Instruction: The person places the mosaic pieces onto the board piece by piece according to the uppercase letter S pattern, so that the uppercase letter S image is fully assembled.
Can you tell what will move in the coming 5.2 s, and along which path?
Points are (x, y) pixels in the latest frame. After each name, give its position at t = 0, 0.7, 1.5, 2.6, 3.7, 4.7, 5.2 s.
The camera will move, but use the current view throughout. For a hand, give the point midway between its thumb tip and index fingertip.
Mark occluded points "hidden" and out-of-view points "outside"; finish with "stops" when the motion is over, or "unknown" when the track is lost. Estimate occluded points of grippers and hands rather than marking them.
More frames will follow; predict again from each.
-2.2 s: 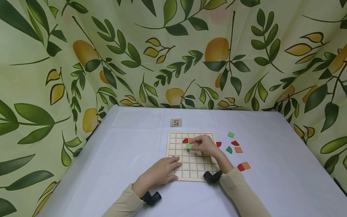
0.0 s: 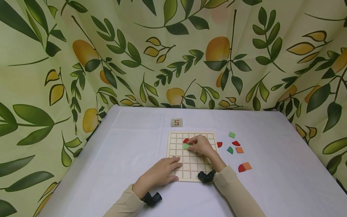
right hand: (189, 148) (191, 148) (206, 152) (225, 153) (233, 153) (233, 156) (232, 157)

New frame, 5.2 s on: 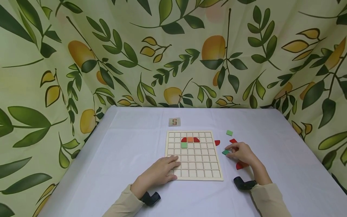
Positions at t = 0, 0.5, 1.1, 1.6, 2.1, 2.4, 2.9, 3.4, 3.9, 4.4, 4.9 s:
dark green quarter-circle tile: (226, 153) (221, 152) (214, 153) (208, 154) (201, 154) (198, 154) (192, 152) (186, 152) stops
right hand: (229, 155) (225, 154) (216, 156) (210, 158) (203, 157) (200, 157) (194, 155) (188, 154) stops

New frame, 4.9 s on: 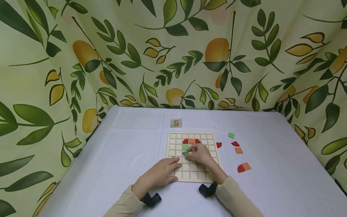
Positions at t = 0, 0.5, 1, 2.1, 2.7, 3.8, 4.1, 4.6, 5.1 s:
right hand: (188, 156) (189, 155) (189, 155) (197, 157) (208, 156) (228, 153) (233, 152) (241, 152) (244, 152)

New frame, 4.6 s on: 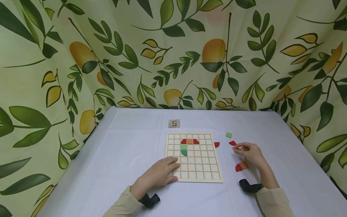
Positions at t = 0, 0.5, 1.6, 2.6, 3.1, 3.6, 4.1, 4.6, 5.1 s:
orange square tile: (236, 149) (236, 149) (235, 151) (223, 151) (218, 152) (213, 152) (207, 152) (203, 151) (198, 152)
right hand: (239, 151) (242, 151) (241, 153) (228, 153) (223, 155) (216, 155) (211, 155) (206, 154) (202, 155)

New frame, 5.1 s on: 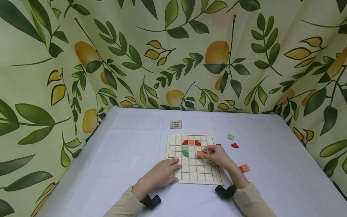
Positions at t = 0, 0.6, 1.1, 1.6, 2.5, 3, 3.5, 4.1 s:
orange square tile: (200, 154) (197, 154) (194, 154) stops
right hand: (204, 156) (200, 156) (197, 156) (196, 156) (196, 156) (196, 156) (200, 155) (207, 153)

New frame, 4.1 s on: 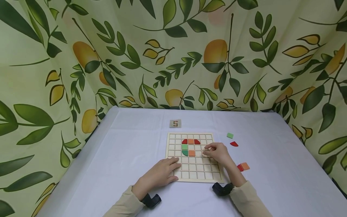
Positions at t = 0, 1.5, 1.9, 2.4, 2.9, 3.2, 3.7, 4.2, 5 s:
red quarter-circle tile: hidden (218, 145) (218, 144) (218, 142) (218, 142) (218, 143) (218, 142) (216, 143) (211, 145)
right hand: (206, 152) (222, 147) (222, 147) (222, 145) (222, 145) (222, 146) (222, 145) (220, 145) (213, 148)

